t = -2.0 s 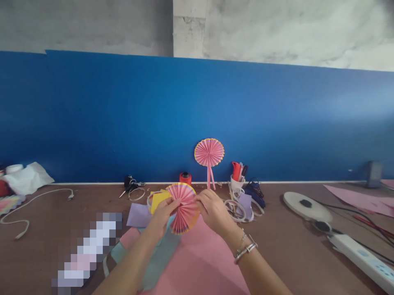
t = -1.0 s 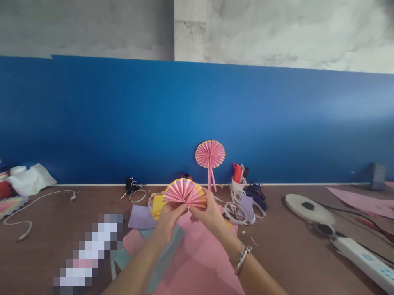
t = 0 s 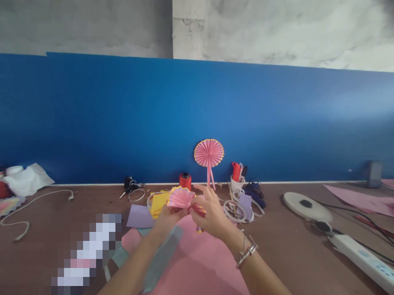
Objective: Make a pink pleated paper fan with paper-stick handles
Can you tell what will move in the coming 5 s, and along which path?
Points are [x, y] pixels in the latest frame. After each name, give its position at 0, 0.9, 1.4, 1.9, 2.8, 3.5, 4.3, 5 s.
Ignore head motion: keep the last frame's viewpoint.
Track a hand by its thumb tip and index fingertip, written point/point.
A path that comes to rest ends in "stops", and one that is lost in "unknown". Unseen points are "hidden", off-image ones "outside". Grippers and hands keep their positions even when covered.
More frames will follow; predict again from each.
pink pleated paper fan with yellow edge: [185, 202] [187, 202] [187, 203] [192, 207] [191, 205] [187, 205] [192, 205] [192, 208]
left hand: [191, 208]/[192, 199] [189, 216]/[191, 210] [188, 217]/[192, 209] [189, 220]/[194, 213] [191, 220]/[192, 213] [187, 217]/[190, 213] [190, 218]/[193, 208] [191, 221]/[193, 215]
right hand: [196, 210]/[191, 208] [196, 213]/[192, 216] [196, 214]/[191, 217] unknown

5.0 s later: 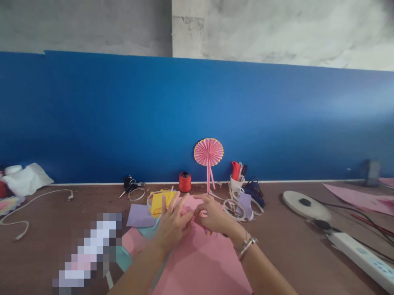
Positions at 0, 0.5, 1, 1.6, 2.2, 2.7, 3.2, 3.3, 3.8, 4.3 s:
pink pleated paper fan with yellow edge: [191, 206] [192, 207] [191, 207] [187, 193] [183, 204] [188, 215] [187, 213] [187, 214] [193, 219] [192, 236]
left hand: [191, 220]/[193, 213] [191, 221]/[195, 214] [191, 221]/[192, 216] [184, 202]/[180, 197] [180, 199]/[183, 202] [188, 208]/[192, 210] [186, 206]/[190, 207] [186, 208]/[190, 210] [193, 216]/[196, 215] [198, 224]/[197, 226]

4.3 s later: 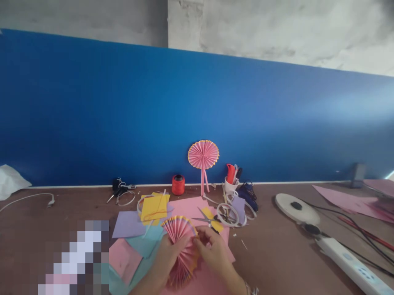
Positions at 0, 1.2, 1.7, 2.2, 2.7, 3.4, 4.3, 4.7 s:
pink pleated paper fan with yellow edge: [183, 247] [193, 220] [190, 227] [186, 225] [186, 223] [188, 223] [192, 211] [196, 208]
left hand: [190, 235]/[189, 235] [189, 208]/[192, 213] [188, 207]/[189, 212] [189, 208]/[187, 213] [190, 205]/[189, 211] [190, 212]/[188, 214] [188, 212]/[188, 217] [187, 208]/[192, 212]
right hand: [195, 240]/[192, 235] [199, 211]/[195, 212] [199, 211]/[196, 214] [199, 208]/[198, 206] [200, 218]/[194, 206] [197, 210]/[193, 210] [202, 213]/[191, 200] [201, 205]/[198, 207]

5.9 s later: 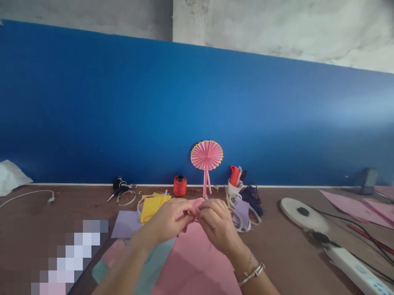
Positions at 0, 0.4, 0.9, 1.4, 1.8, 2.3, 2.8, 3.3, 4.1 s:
pink pleated paper fan with yellow edge: [193, 216] [182, 231] [183, 232] [182, 230] [183, 230] [183, 230] [184, 230] [182, 234] [188, 217]
left hand: [194, 216]/[195, 221] [192, 222]/[190, 225] [193, 220]/[188, 223] [194, 219]/[189, 221] [191, 218]/[189, 219] [191, 216]/[188, 217] [193, 219]/[190, 222] [193, 218]/[188, 218] [185, 205]/[187, 204]
right hand: [201, 215]/[198, 219] [197, 219]/[195, 226] [200, 220]/[197, 225] [201, 222]/[198, 225] [202, 224]/[203, 229] [200, 219]/[198, 224] [199, 220]/[197, 225] [199, 220]/[199, 224] [201, 215]/[199, 219]

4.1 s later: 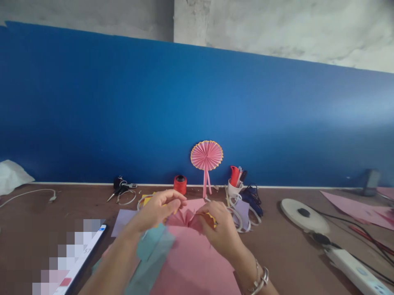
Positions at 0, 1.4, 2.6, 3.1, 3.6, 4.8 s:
pink pleated paper fan with yellow edge: [187, 216] [188, 239] [191, 218] [197, 221] [197, 220] [192, 214]
left hand: [185, 205]/[187, 204] [187, 222]/[188, 227] [183, 216]/[187, 188] [186, 212]/[197, 211] [186, 215]/[198, 210] [187, 210]/[192, 195]
right hand: [201, 215]/[199, 219] [199, 222]/[195, 226] [205, 213]/[202, 217] [204, 213]/[201, 217] [202, 213]/[201, 218] [195, 219]/[198, 218]

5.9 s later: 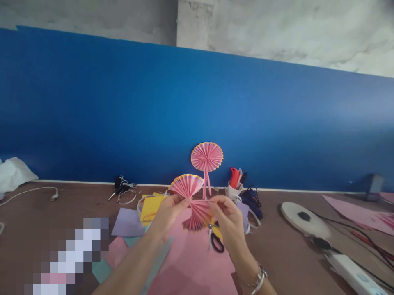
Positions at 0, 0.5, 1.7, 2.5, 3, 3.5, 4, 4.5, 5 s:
pink pleated paper fan with yellow edge: [191, 202] [185, 202] [189, 212] [189, 215] [189, 213] [189, 214] [190, 218] [189, 208] [192, 211]
left hand: [193, 198]/[194, 201] [187, 198]/[184, 201] [193, 208]/[190, 211] [192, 209]/[187, 214] [191, 206]/[189, 211] [194, 208]/[191, 213] [196, 213]/[197, 216] [193, 202]/[194, 201] [192, 214]/[194, 210]
right hand: [212, 202]/[211, 203] [221, 200]/[220, 189] [203, 213]/[198, 217] [204, 210]/[196, 204] [203, 210]/[199, 215] [201, 212]/[196, 215] [201, 214]/[196, 216] [208, 200]/[203, 203] [206, 204]/[208, 210]

